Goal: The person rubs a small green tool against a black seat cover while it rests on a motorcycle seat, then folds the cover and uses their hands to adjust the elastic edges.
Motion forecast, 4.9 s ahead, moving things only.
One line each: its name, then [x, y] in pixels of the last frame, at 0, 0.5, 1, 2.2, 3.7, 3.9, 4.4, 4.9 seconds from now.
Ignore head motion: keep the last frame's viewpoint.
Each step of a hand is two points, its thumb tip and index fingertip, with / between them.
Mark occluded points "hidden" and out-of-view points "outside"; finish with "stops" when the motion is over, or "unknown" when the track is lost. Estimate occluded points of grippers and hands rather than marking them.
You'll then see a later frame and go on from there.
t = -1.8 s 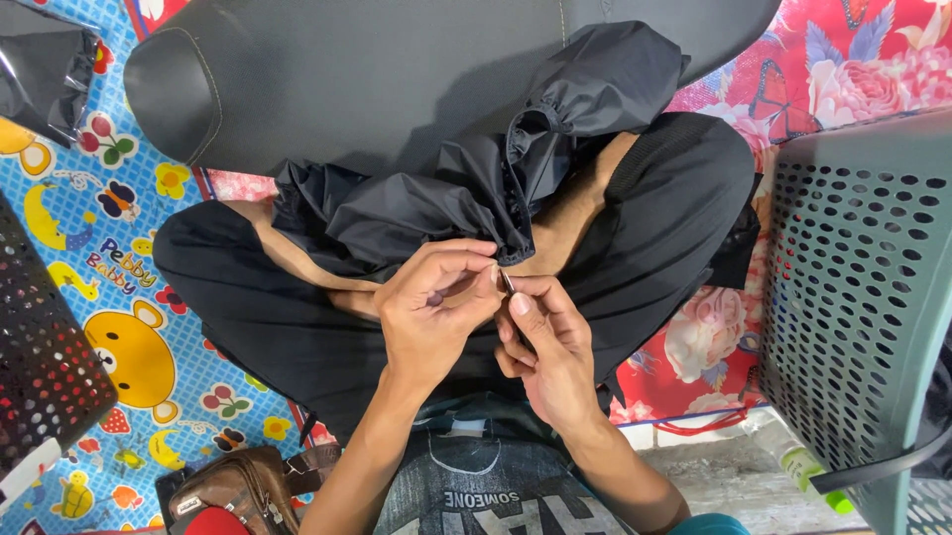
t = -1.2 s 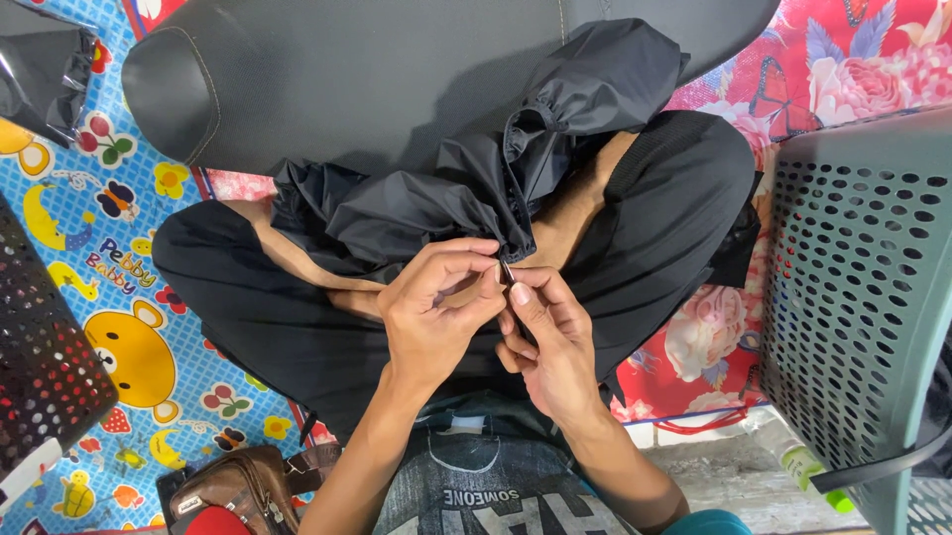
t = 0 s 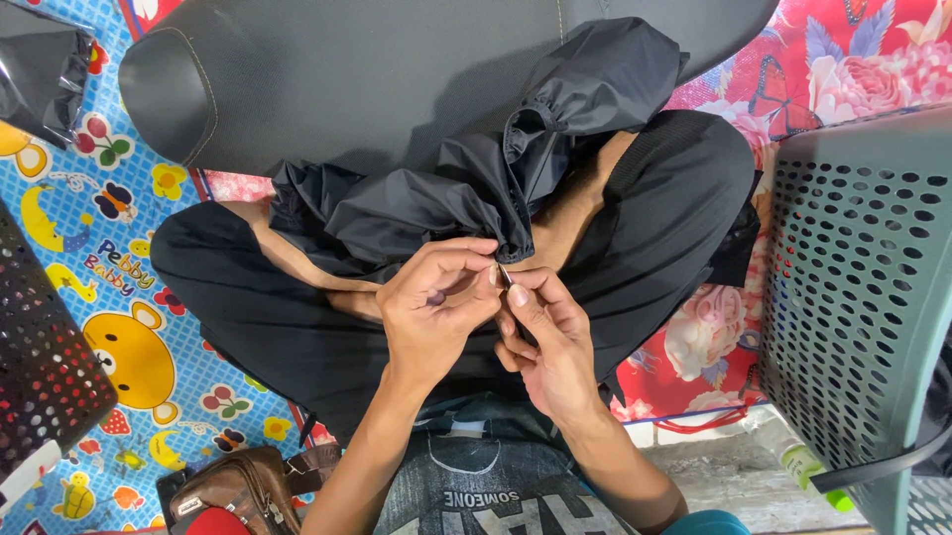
small black thread snips: [509, 284] [509, 283] [507, 279] [564, 260] [545, 274] [547, 272] [546, 274] [539, 284]
left hand: [496, 266]/[493, 262] [495, 269]/[493, 264] [494, 267]/[492, 263] [484, 323]/[488, 305] [506, 279]/[498, 251] [508, 277]/[498, 258] [506, 268]/[501, 254] [503, 267]/[503, 257]
right hand: [515, 289]/[499, 283] [516, 289]/[499, 283] [514, 288]/[499, 284] [525, 257]/[527, 258] [513, 272]/[502, 277] [517, 271]/[505, 285] [531, 274]/[527, 245] [513, 279]/[513, 253]

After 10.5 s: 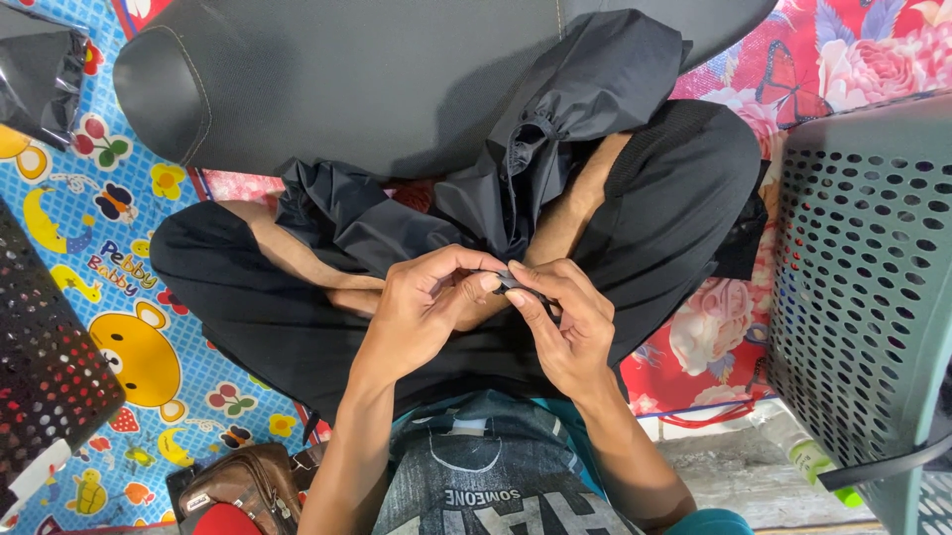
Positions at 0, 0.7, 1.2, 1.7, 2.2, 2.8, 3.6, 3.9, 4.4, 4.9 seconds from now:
small black thread snips: [531, 291] [533, 294] [535, 296] [538, 294] [535, 290] [551, 294] [547, 292] [544, 280] [546, 294] [544, 297]
left hand: [496, 274]/[506, 270] [493, 274]/[503, 268] [496, 273]/[506, 270] [494, 275]/[503, 269] [494, 285]/[505, 268] [494, 285]/[502, 268] [495, 282]/[502, 265] [488, 275]/[497, 260] [483, 268]/[484, 256] [487, 284]/[484, 277]
right hand: [507, 287]/[508, 267] [512, 290]/[511, 271] [515, 289]/[512, 271] [517, 291]/[519, 270] [514, 289]/[512, 269] [524, 290]/[517, 272] [526, 282]/[512, 264] [532, 278]/[519, 253] [503, 281]/[510, 272] [498, 280]/[508, 277]

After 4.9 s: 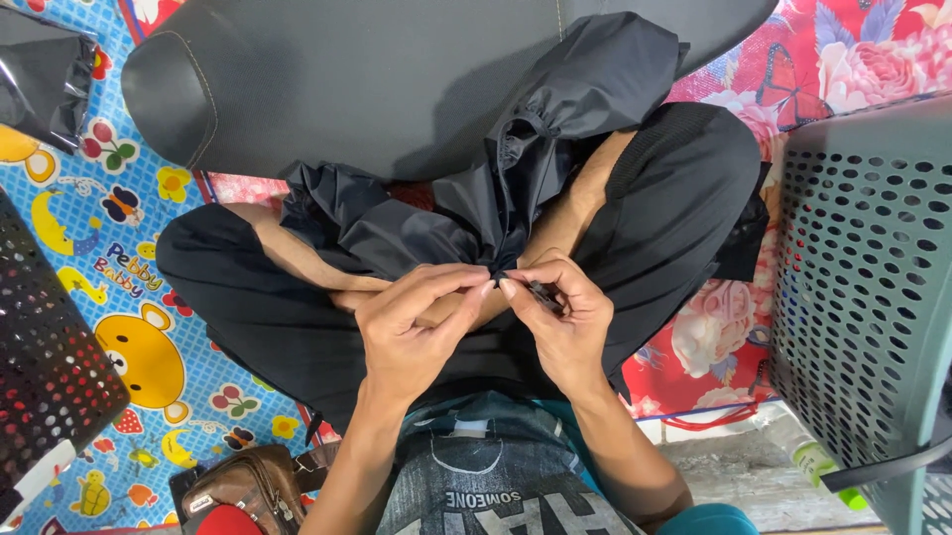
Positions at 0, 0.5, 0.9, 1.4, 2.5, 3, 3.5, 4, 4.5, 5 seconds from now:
small black thread snips: [544, 297] [543, 293] [545, 291] [547, 287] [545, 284] [544, 294] [550, 292] [535, 308] [530, 310] [528, 303]
left hand: [488, 284]/[485, 276] [496, 279]/[489, 271] [484, 270]/[489, 277] [473, 267]/[486, 269] [490, 277]/[496, 268] [498, 272]/[492, 263] [497, 279]/[492, 266] [475, 265]/[488, 272] [480, 279]/[481, 273] [466, 263]/[478, 269]

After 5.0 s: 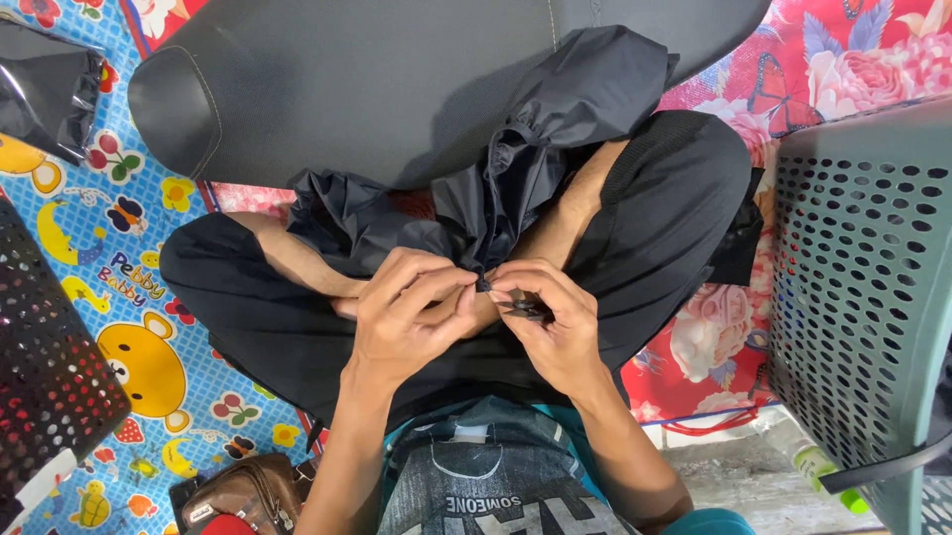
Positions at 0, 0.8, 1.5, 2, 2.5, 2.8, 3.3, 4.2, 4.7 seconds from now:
black fabric seat cover: [488, 175] [486, 178] [472, 191] [462, 197] [462, 200] [456, 199] [455, 199] [456, 204] [462, 198]
small black thread snips: [525, 306] [497, 328] [526, 275] [537, 290] [538, 291] [535, 302] [496, 340] [504, 331] [520, 330]
left hand: [464, 268]/[475, 273] [476, 308]/[464, 280] [456, 304]/[468, 307] [453, 305]/[458, 319] [452, 313]/[458, 336] [447, 311]/[456, 332] [451, 313]/[458, 329] [453, 312]/[461, 325] [459, 304]/[465, 300]
right hand: [492, 291]/[491, 287] [484, 294]/[479, 298] [488, 275]/[488, 293] [492, 283]/[488, 311] [499, 287]/[497, 294] [533, 310]/[515, 285] [486, 340]/[489, 319] [498, 327]/[503, 312] [474, 319]/[485, 315]

